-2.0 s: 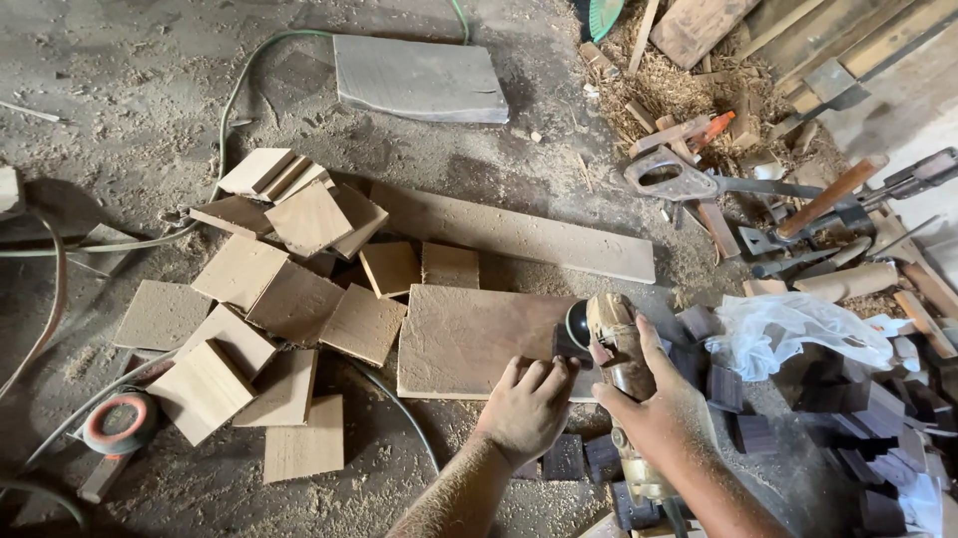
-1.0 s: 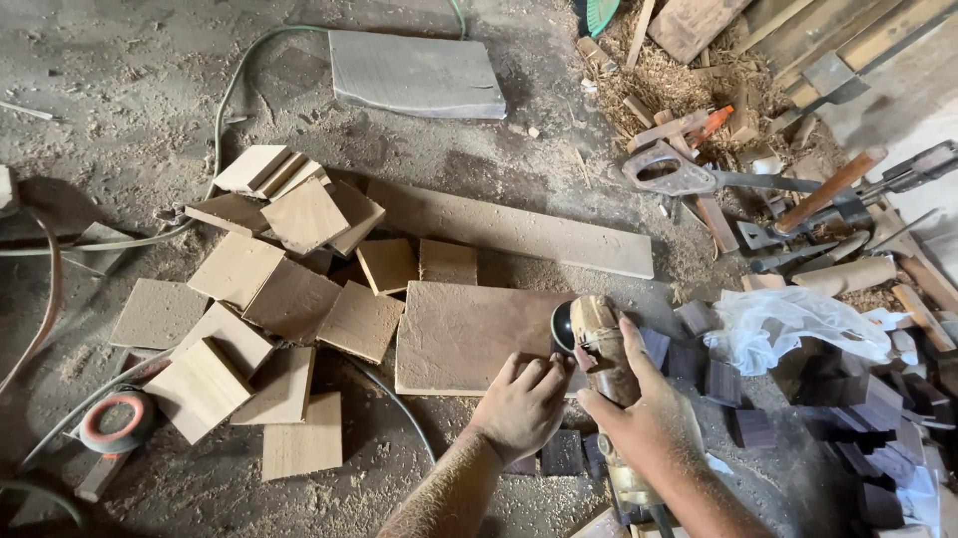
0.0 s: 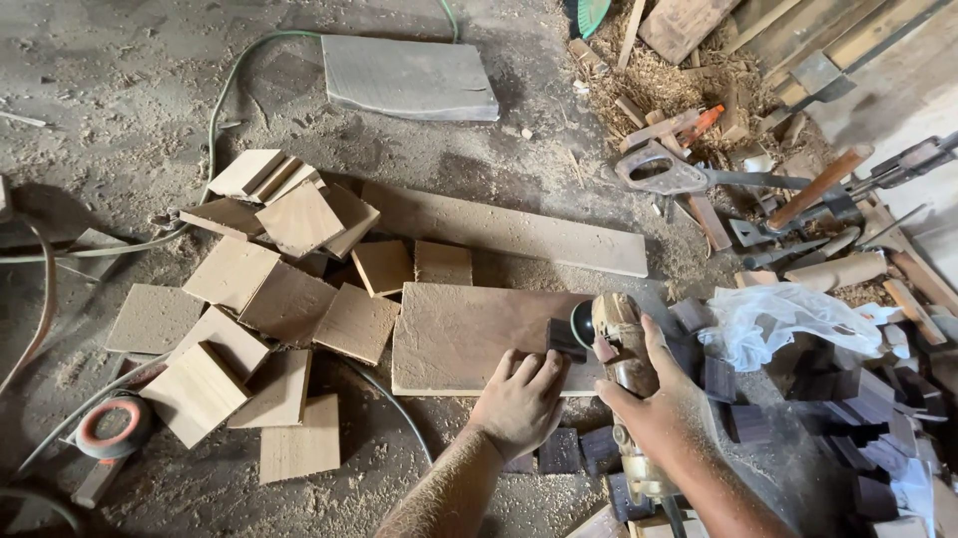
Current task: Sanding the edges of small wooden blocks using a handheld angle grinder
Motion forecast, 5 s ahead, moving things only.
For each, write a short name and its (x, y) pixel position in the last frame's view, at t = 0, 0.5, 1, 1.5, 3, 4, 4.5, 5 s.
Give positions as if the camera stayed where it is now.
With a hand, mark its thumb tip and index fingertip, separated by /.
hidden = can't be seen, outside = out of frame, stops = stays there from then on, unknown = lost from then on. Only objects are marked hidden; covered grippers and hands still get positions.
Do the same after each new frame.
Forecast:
handheld angle grinder: (627, 366) (598, 364) (660, 373) (674, 383) (619, 361) (609, 360) (628, 363) (607, 357)
left hand: (566, 397)/(565, 357) (565, 398)/(566, 359) (571, 386)/(569, 359) (589, 379)/(545, 324) (586, 421)/(577, 358) (584, 421)/(571, 363) stops
right hand: (606, 392)/(648, 322) (579, 393)/(619, 313) (631, 388)/(696, 321) (652, 412)/(708, 340) (598, 385)/(646, 311) (591, 387)/(637, 313) (602, 391)/(653, 314) (590, 381)/(631, 308)

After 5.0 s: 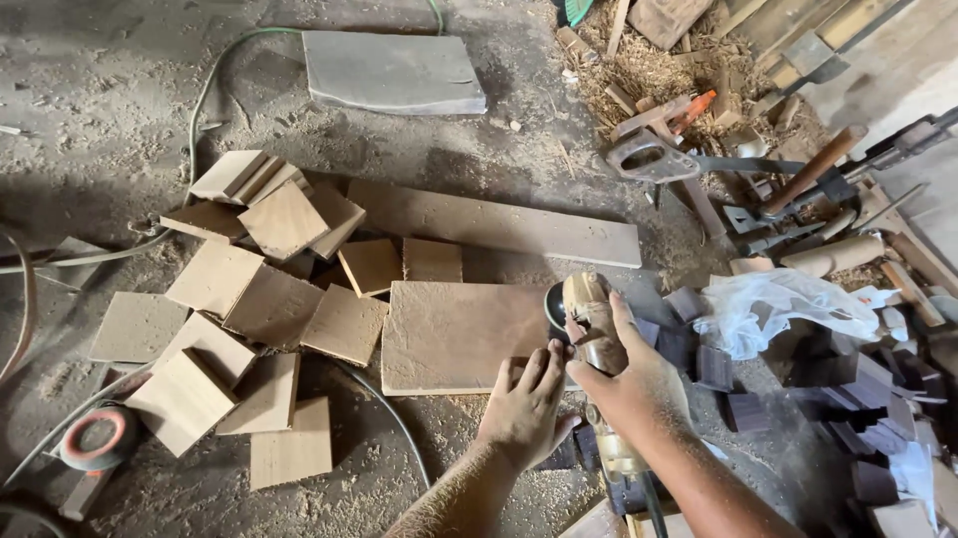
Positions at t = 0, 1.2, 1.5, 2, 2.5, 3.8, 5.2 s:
handheld angle grinder: (596, 345) (692, 370) (689, 364) (640, 357) (631, 354) (610, 354) (601, 350)
small dark wooden block: (558, 330) (580, 325) (579, 332) (574, 333) (575, 331) (567, 333) (563, 336)
left hand: (577, 414)/(563, 356) (580, 335)/(563, 309) (569, 343)/(576, 321) (570, 367)/(568, 334) (573, 376)/(571, 344) (570, 383)/(572, 352) (567, 380)/(569, 355)
right hand: (579, 371)/(619, 295) (662, 398)/(725, 327) (657, 392)/(717, 324) (616, 384)/(674, 309) (608, 384)/(657, 305) (592, 379)/(643, 305) (581, 374)/(632, 301)

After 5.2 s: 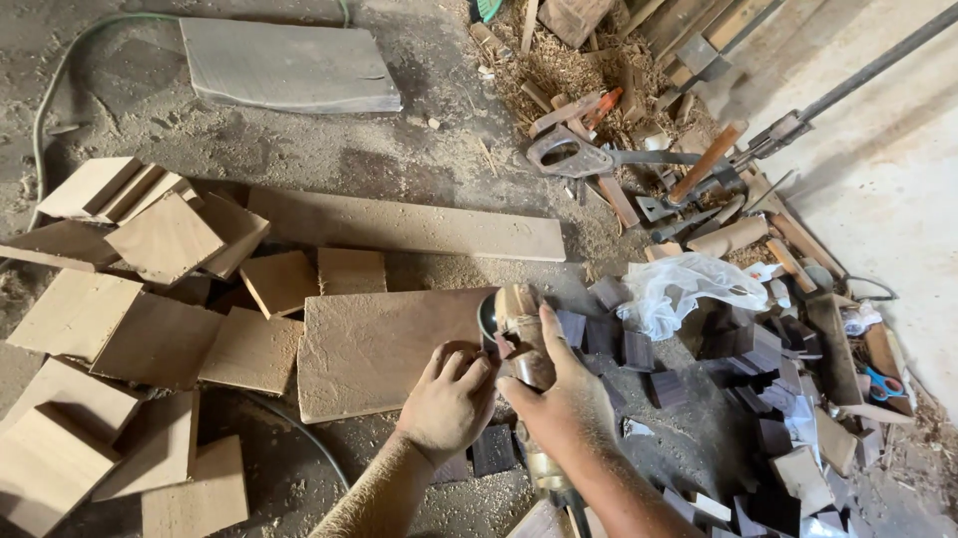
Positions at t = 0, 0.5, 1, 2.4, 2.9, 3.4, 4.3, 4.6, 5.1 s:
handheld angle grinder: (527, 356) (549, 362) (537, 364) (612, 371) (582, 363) (555, 361) (551, 362) (543, 361) (551, 356)
left hand: (496, 387)/(497, 361) (495, 387)/(496, 355) (494, 388)/(496, 365) (537, 372)/(479, 316) (532, 386)/(495, 333) (519, 410)/(501, 353) (517, 414)/(502, 359) stops
right hand: (508, 382)/(553, 303) (526, 392)/(574, 313) (516, 397)/(562, 315) (586, 406)/(642, 333) (559, 394)/(611, 317) (533, 388)/(581, 313) (525, 385)/(581, 311) (522, 390)/(570, 308) (529, 382)/(579, 307)

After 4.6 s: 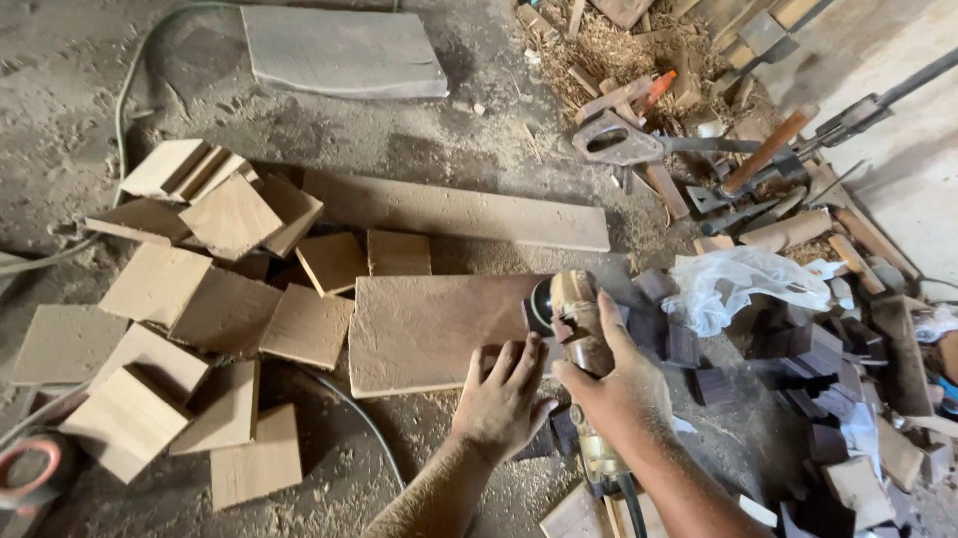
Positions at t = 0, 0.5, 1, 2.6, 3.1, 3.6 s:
handheld angle grinder: (584, 344) (592, 339) (590, 344) hidden hidden outside
small dark wooden block: (536, 318) (539, 317) (537, 317) (626, 367) hidden hidden
left hand: (556, 400)/(544, 348) (558, 404)/(544, 347) (557, 405)/(541, 350) (638, 370)/(591, 327) unknown

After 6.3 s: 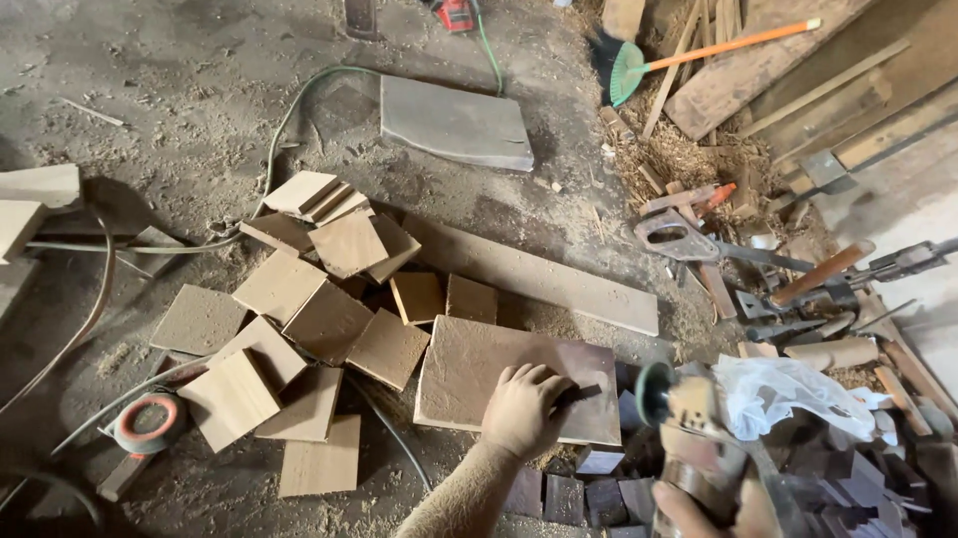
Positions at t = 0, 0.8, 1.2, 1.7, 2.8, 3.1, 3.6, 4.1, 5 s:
handheld angle grinder: (696, 448) (633, 431) (635, 432) (630, 428) (686, 445) (650, 435) (626, 431) (655, 432) (659, 443)
right hand: (661, 505)/(702, 438) (612, 481)/(654, 395) (614, 479)/(656, 393) (609, 476)/(656, 387) (657, 492)/(719, 422) (625, 478)/(673, 398) (606, 476)/(649, 393) (632, 470)/(684, 394) (635, 488)/(690, 414)

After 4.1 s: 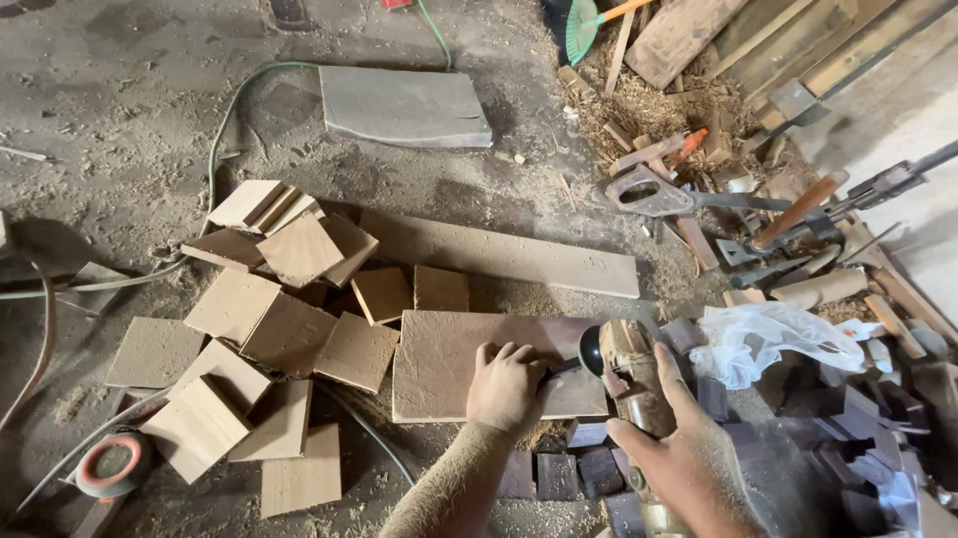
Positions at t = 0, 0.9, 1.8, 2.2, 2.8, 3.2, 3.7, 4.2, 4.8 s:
handheld angle grinder: (638, 392) (641, 402) (618, 397) (607, 401) (617, 401) (634, 390) (698, 418) (666, 416) (610, 389)
right hand: (617, 433)/(664, 349) (620, 451)/(670, 369) (603, 444)/(641, 354) (593, 449)/(629, 359) (602, 445)/(644, 357) (613, 430)/(662, 343) (671, 462)/(735, 397) (636, 465)/(705, 387) (596, 438)/(635, 349)

